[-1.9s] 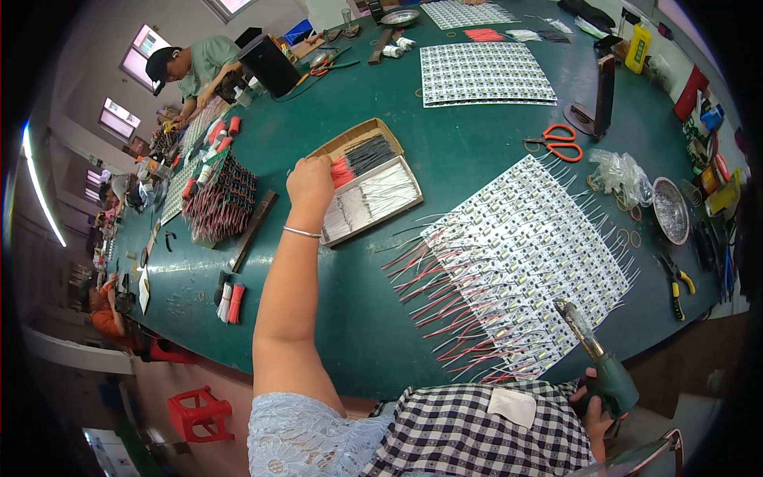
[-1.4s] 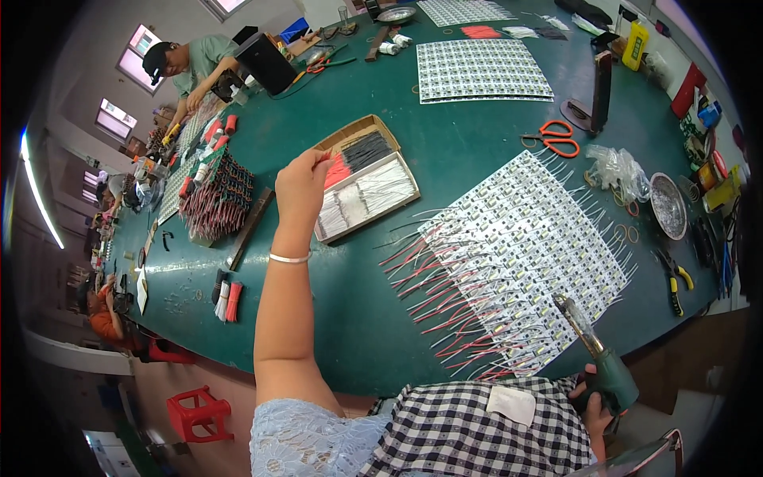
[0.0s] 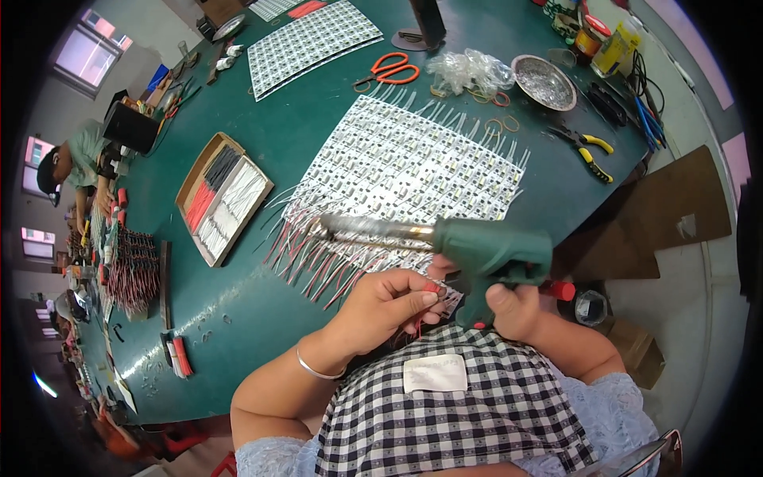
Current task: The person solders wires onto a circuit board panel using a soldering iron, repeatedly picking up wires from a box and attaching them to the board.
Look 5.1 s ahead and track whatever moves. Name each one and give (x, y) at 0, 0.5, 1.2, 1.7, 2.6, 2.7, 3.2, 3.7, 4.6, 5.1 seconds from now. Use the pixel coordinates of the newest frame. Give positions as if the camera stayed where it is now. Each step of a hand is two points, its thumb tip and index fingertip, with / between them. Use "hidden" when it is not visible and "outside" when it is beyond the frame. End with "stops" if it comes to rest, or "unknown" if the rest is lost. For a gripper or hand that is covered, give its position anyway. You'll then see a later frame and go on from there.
green soldering gun: (459, 241) (499, 156) (448, 91) (405, 188) (389, 197) (395, 192) (397, 188) (425, 198) (403, 208) (410, 203)
bunch of red wires: (424, 298) (295, 235) (311, 187) (317, 193) (320, 193) (321, 194) (320, 194) (326, 197) stops
left hand: (430, 293)/(439, 296) (291, 238)/(299, 224) (303, 188)/(305, 185) (309, 199)/(309, 197) (309, 200)/(309, 202) (308, 203)/(312, 198) (308, 201)/(311, 198) (314, 205)/(317, 198) (318, 210)/(321, 202) (320, 208)/(321, 203)
right hand: (492, 291)/(456, 244) (528, 205)/(513, 165) (479, 105)/(461, 108) (425, 228)/(417, 200) (410, 238)/(402, 206) (414, 236)/(405, 204) (417, 229)/(411, 202) (441, 240)/(434, 220) (424, 247)/(414, 220) (430, 241)/(419, 217)

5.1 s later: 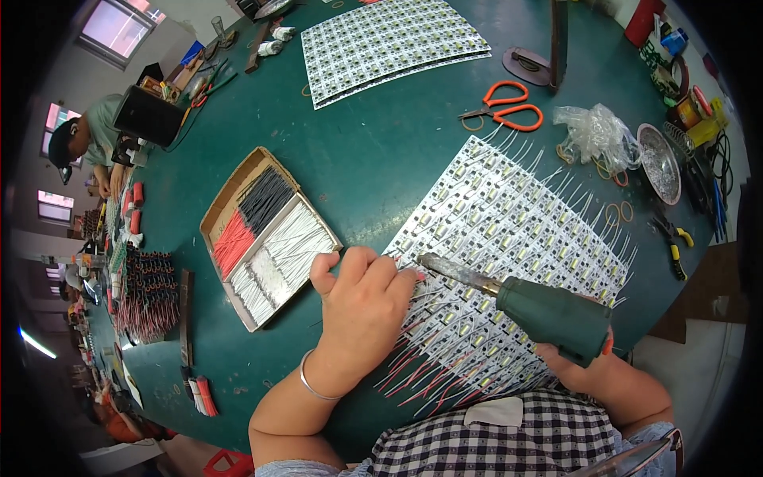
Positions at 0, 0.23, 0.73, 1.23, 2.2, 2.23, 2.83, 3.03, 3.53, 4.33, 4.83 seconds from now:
green soldering gun: (521, 301) (512, 302) (582, 286) (704, 228) (570, 302) (570, 302) (532, 317) (529, 318) (546, 316) (539, 316) (524, 318)
bunch of red wires: (420, 277) (420, 278) (422, 275) (376, 276) (434, 290) (434, 290) (435, 285) (435, 285) (433, 287) stops
left hand: (405, 283)/(408, 280) (402, 285)/(408, 280) (404, 285)/(412, 278) (359, 275)/(363, 273) (413, 296)/(426, 290) (412, 296)/(424, 290) (421, 293)/(422, 294) (421, 293)/(422, 294) (420, 293)/(420, 294) (414, 297)/(423, 292) (414, 297)/(424, 292)
right hand: (535, 350)/(531, 324) (530, 352)/(524, 322) (576, 337)/(576, 308) (694, 265)/(695, 251) (575, 352)/(562, 310) (574, 352)/(562, 310) (538, 363)/(539, 334) (537, 361)/(536, 333) (548, 358)/(539, 329) (548, 358)/(540, 337) (538, 360)/(530, 338)

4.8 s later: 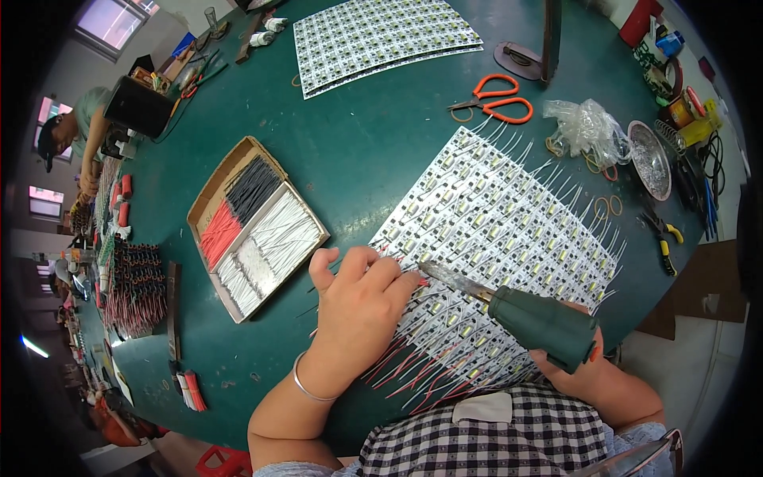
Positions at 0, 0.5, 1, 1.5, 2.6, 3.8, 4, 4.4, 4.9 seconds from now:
green soldering gun: (513, 310) (537, 309) (549, 323) (533, 324) (544, 326) (545, 323) stops
bunch of red wires: (422, 283) (423, 283) (436, 291) (436, 291) (434, 293) (432, 300) (429, 298) stops
left hand: (401, 288)/(411, 283) (400, 288)/(412, 284) (417, 299)/(424, 295) (417, 296)/(424, 293) (414, 296)/(422, 294) (416, 305)/(425, 301) (413, 302)/(422, 296) stops
right hand: (527, 353)/(519, 331) (540, 357)/(533, 327) (553, 357)/(543, 331) (543, 360)/(528, 337) (552, 358)/(543, 336) (545, 368)/(540, 340) (542, 368)/(539, 340) (538, 369)/(536, 344) (542, 361)/(538, 333)

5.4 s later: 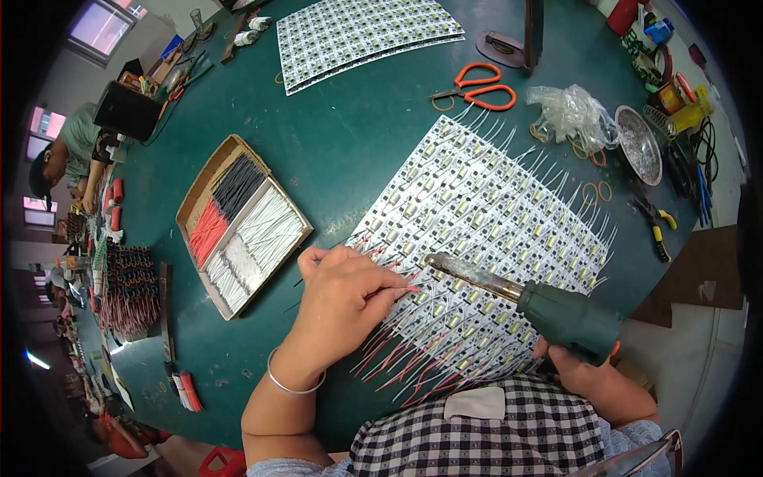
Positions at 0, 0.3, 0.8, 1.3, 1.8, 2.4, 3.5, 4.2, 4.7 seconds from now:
green soldering gun: (541, 305) (580, 296) (563, 325) (542, 327) (535, 328) (541, 330) (555, 321) (534, 326) (549, 321)
bunch of red wires: (410, 289) (343, 301) (430, 297) (431, 300) (435, 299) (436, 302) (429, 290) stops
left hand: (394, 292)/(400, 289) (337, 313)/(343, 300) (415, 302)/(425, 298) (415, 302)/(425, 302) (420, 303)/(424, 302) (421, 305)/(427, 303) (409, 299)/(420, 295) stops
right hand: (541, 351)/(539, 319) (576, 345)/(571, 303) (557, 365)/(553, 330) (542, 364)/(542, 331) (539, 366)/(534, 343) (544, 359)/(537, 338) (551, 361)/(547, 336) (538, 362)/(533, 339) (547, 360)/(540, 333)

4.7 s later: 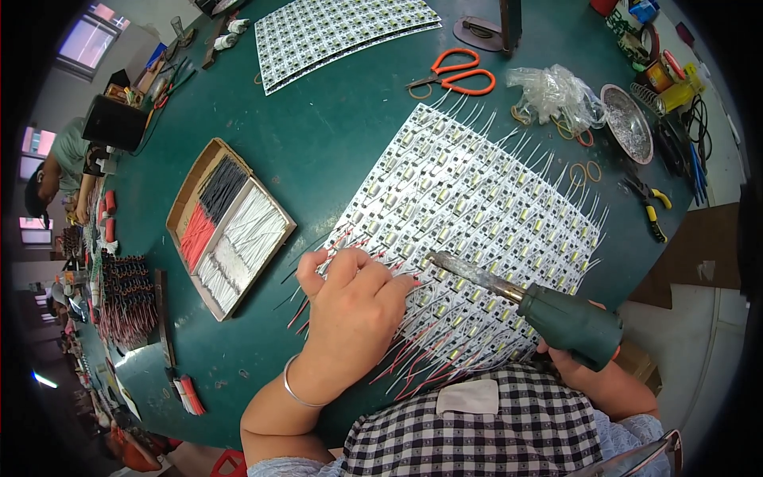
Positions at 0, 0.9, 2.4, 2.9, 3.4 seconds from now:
green soldering gun: (541, 308) (578, 295) (546, 328) (550, 329) (566, 326)
bunch of red wires: (415, 283) (366, 300) (438, 291) (438, 291) (416, 298)
left hand: (398, 293)/(407, 287) (342, 303)/(356, 298) (419, 304)/(430, 297) (421, 301)/(430, 296) (392, 309)/(402, 302)
right hand: (542, 348)/(532, 321) (572, 340)/(567, 318) (552, 361)/(546, 329) (543, 361)/(535, 333) (563, 351)/(548, 332)

